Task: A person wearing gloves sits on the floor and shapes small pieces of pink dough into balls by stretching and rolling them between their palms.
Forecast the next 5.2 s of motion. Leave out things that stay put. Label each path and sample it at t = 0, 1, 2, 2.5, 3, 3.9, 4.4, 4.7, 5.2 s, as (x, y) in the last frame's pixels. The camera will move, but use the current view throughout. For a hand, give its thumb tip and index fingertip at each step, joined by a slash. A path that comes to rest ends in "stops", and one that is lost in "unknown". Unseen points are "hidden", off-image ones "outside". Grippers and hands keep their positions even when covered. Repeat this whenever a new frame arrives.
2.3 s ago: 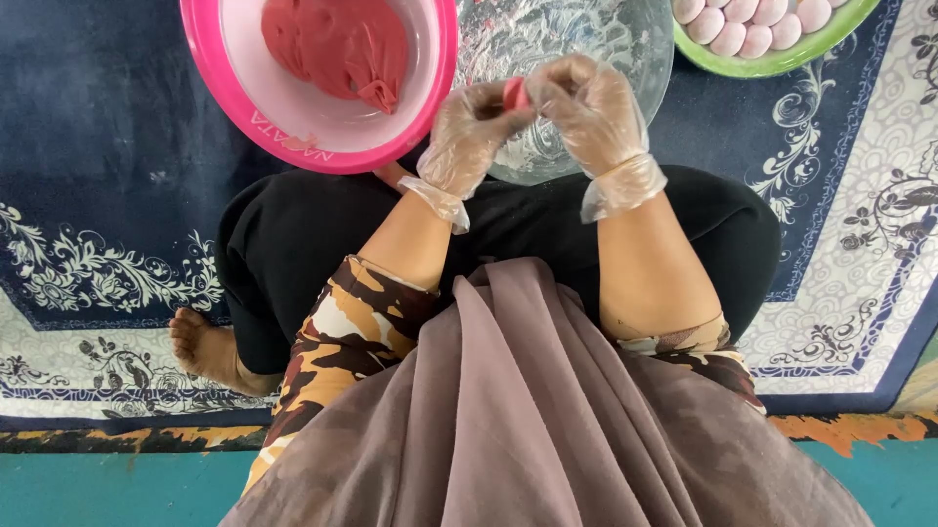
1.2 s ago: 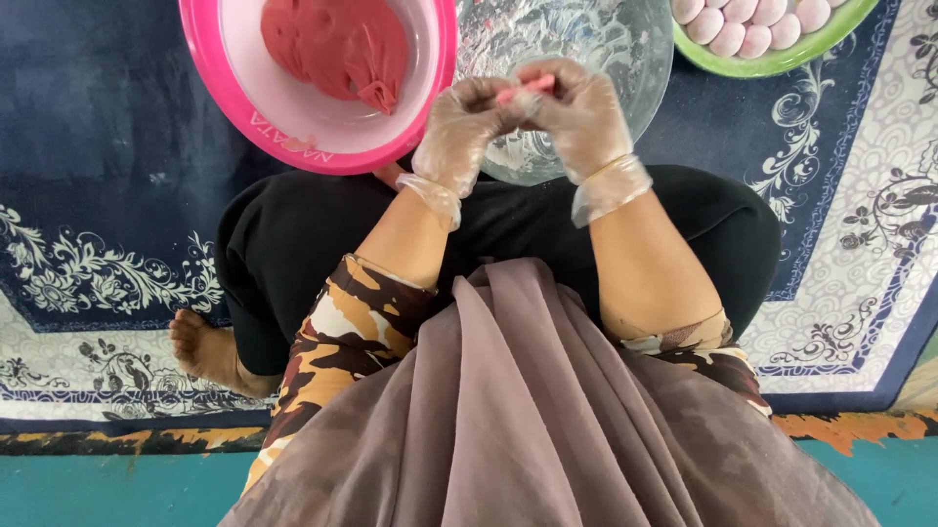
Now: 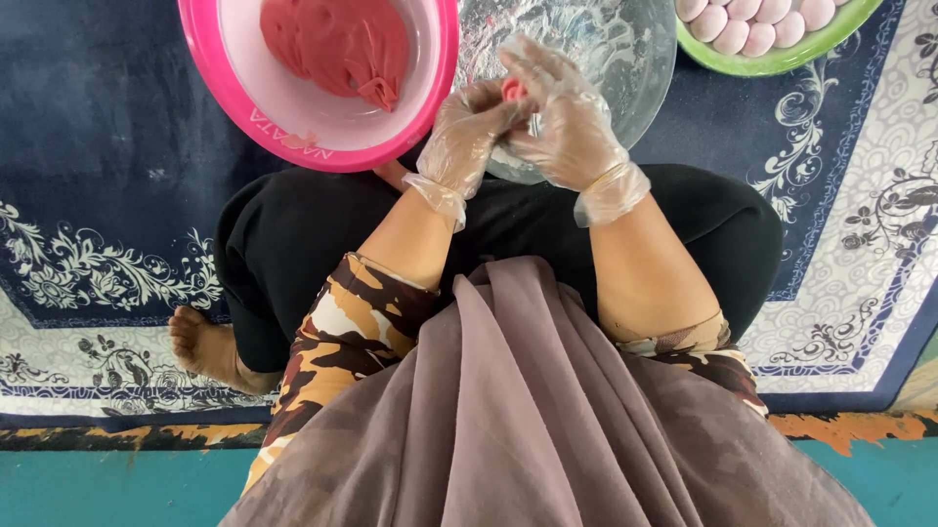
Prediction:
small piece of pink dough: (513, 91) (527, 81) (547, 64) (509, 73) (529, 85) (512, 64) (527, 79) (525, 90) (527, 70)
left hand: (524, 105)/(526, 92) (516, 94)/(516, 89) (461, 54)/(484, 101) (505, 89)/(510, 75) (503, 86)/(504, 84) (495, 84)/(503, 69) (521, 101)/(523, 75) (523, 104)/(521, 91) (477, 72)/(482, 67)
right hand: (494, 140)/(498, 50) (530, 92)/(533, 73) (633, 29)/(635, 38) (582, 58)/(576, 41) (559, 68)/(568, 50) (570, 53)/(564, 30) (527, 101)/(523, 62) (515, 110)/(529, 92) (575, 62)/(575, 41)

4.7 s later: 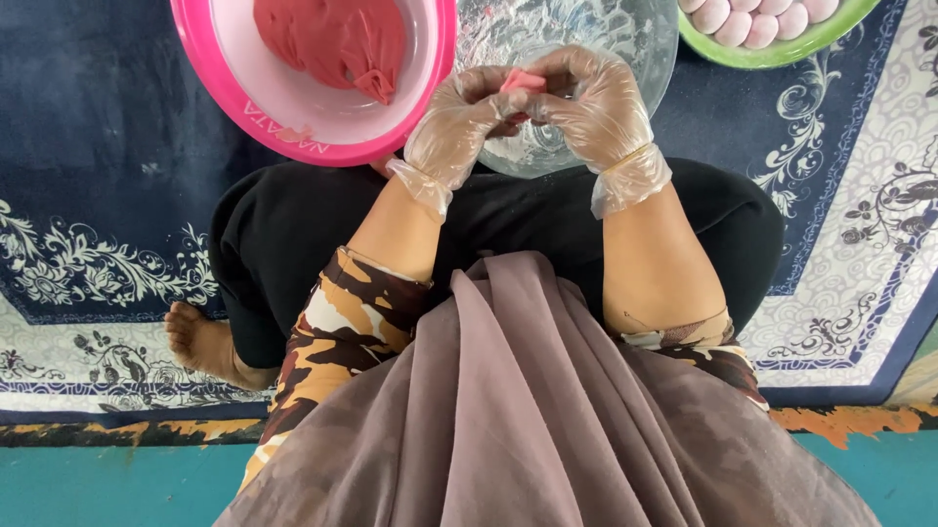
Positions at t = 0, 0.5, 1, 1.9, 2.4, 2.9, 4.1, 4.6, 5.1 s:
small piece of pink dough: (523, 82) (525, 62) (540, 45) (532, 64) (520, 73) (510, 64) (516, 72) stops
left hand: (520, 96)/(519, 83) (474, 63)/(479, 58) (442, 41)/(464, 74) (513, 84)/(511, 70) (514, 88)/(518, 67) (516, 79)/(512, 63) (509, 81)/(506, 59) (491, 74)/(491, 61) (513, 92)/(513, 63)
right hand: (513, 103)/(527, 84) (575, 53)/(574, 31) (626, 21)/(635, 27) (552, 66)/(559, 37) (508, 78)/(529, 79) (517, 86)/(525, 68) (518, 93)/(526, 58) (545, 75)/(541, 52) (501, 82)/(519, 75)

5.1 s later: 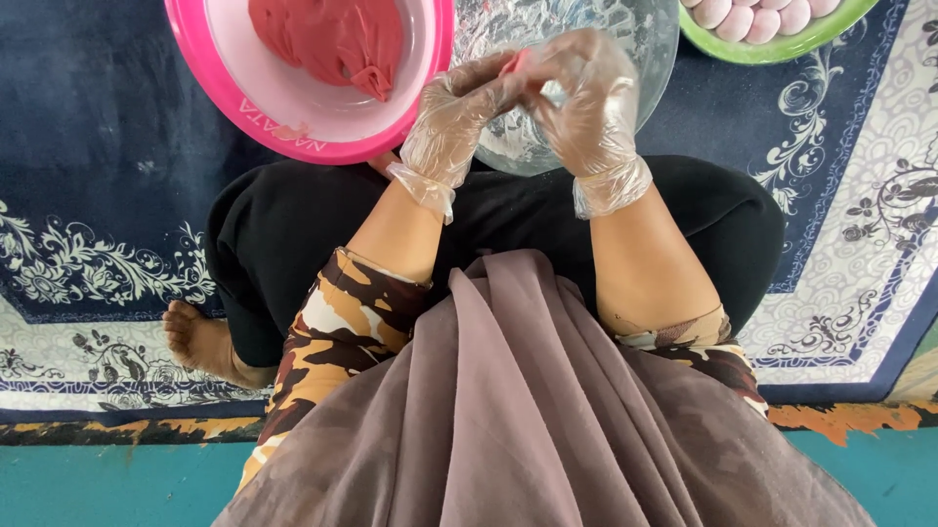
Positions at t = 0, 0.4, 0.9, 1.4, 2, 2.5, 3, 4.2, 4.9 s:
small piece of pink dough: (517, 64) (520, 74) (528, 81) (533, 88) (534, 79) (532, 85) (526, 96) hidden hidden
left hand: (513, 89)/(513, 59) (503, 84)/(508, 67) (509, 85)/(519, 68) (507, 86)/(527, 82) (506, 82)/(513, 87) (507, 88)/(502, 78) (509, 74)/(524, 108) (411, 48)/outside (447, 56)/(481, 30)
right hand: (501, 79)/(519, 71) (524, 108)/(523, 42) (504, 112)/(528, 73) (507, 120)/(515, 68) (507, 114)/(524, 58) (514, 101)/(520, 66) (498, 122)/(507, 57) (420, 163)/(420, 92) (415, 179)/(406, 112)

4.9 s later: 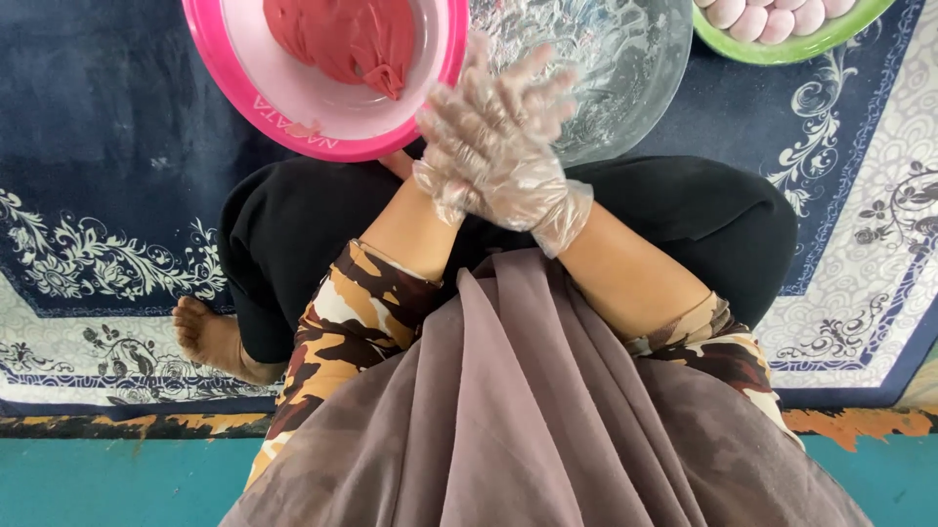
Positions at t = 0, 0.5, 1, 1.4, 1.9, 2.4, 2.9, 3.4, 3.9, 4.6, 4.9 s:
small piece of pink dough: hidden (451, 113) (483, 100) (468, 99) (449, 97) (471, 84) (461, 88) (449, 93) (466, 76) (554, 42) outside
left hand: (459, 55)/(494, 29) (357, 30)/outside (415, 34)/(523, 22) (420, 7)/(504, 3) (348, 27)/outside (394, 8)/outside (412, 10)/outside (344, 31)/outside (350, 16)/outside (419, 19)/outside (430, 24)/outside
right hand: (426, 177)/(418, 110) (432, 196)/(461, 79) (454, 153)/(488, 48) (437, 215)/(428, 132) (440, 211)/(457, 84) (446, 165)/(480, 51) (436, 170)/(453, 69) (438, 186)/(450, 96) (450, 156)/(483, 66) (554, 43)/(556, 19) outside

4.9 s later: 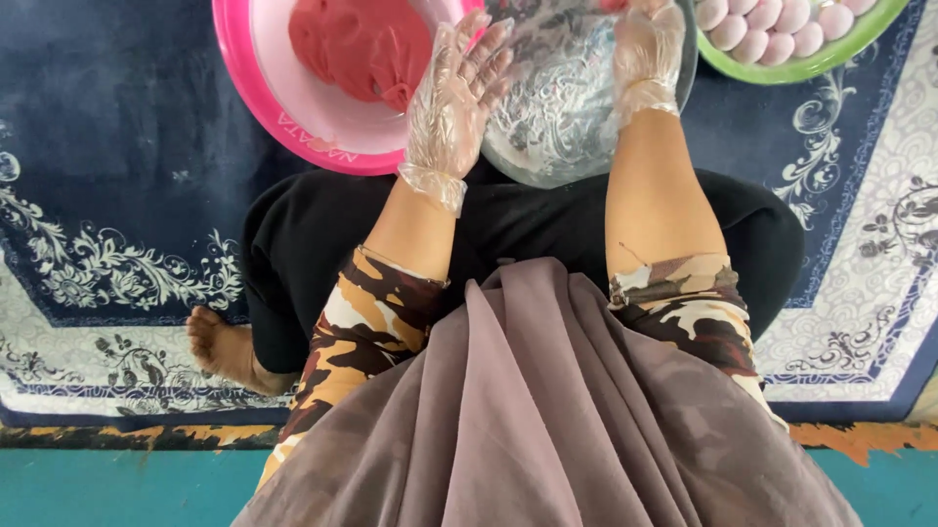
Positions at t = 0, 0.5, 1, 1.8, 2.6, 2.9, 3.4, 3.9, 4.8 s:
small piece of pink dough: (614, 4) (506, 35) (506, 87) (535, 17) (519, 21) (530, 14) (517, 34) (533, 15) (548, 21)
left hand: (440, 44)/(479, 17) (435, 41)/(457, 9) (390, 36)/(405, 10) (405, 25)/(421, 3) (404, 30)/(420, 7) (408, 33)/(423, 10) stops
right hand: (631, 19)/(614, 2) (576, 33)/outside (543, 42)/(525, 72) (570, 37)/(542, 10) (530, 43)/(515, 31) (547, 41)/(548, 13) (543, 49)/(517, 51) (576, 22)/(529, 14) (535, 59)/(530, 15)

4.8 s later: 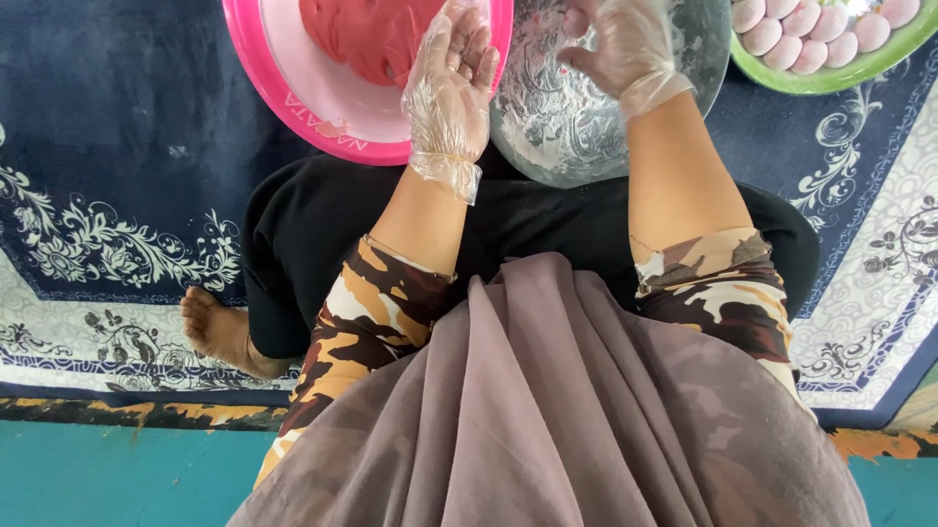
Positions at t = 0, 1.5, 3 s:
small piece of pink dough: (576, 21) (579, 35) (607, 33)
right hand: (559, 59)/(559, 13) (563, 49)/(576, 30) (612, 35)/(602, 18)

